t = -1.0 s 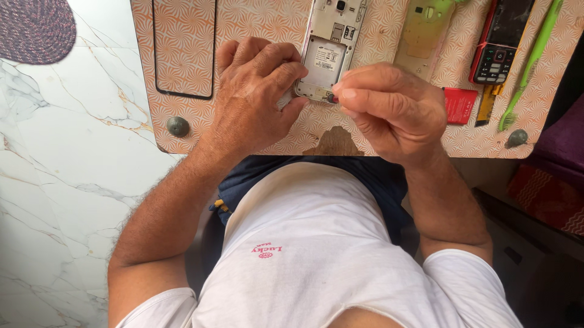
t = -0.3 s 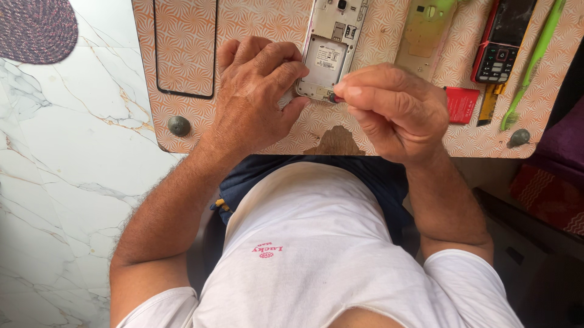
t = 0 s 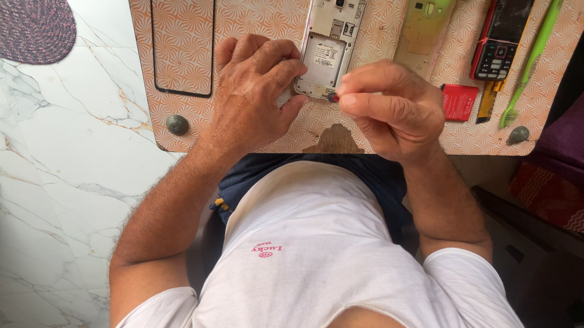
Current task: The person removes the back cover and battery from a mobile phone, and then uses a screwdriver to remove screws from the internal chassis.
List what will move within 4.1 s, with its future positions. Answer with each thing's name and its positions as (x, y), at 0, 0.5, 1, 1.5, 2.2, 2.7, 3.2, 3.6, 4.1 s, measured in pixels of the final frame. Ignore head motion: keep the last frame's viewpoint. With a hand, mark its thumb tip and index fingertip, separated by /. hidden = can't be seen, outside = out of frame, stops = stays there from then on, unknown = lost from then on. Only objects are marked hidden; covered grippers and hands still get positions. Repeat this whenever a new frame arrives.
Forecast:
red precision screwdriver: (341, 95) (342, 94) (349, 94) (349, 95) (379, 75) (380, 67) (524, 56) (552, 54) (520, 62)
left hand: (302, 104)/(303, 70) (303, 105)/(305, 70) (304, 103)/(304, 69) (304, 102)/(304, 68) (307, 102)/(317, 76) (325, 85)/(343, 61) (350, 85)/(365, 77) (433, 64)/(447, 53) (376, 67)/(390, 54)
right hand: (339, 108)/(343, 100) (344, 100)/(347, 92) (341, 110)/(351, 89) (344, 118)/(355, 95) (381, 82)/(406, 54) (382, 65)/(404, 35) (551, 47)/outside outside (532, 55)/(581, 20)

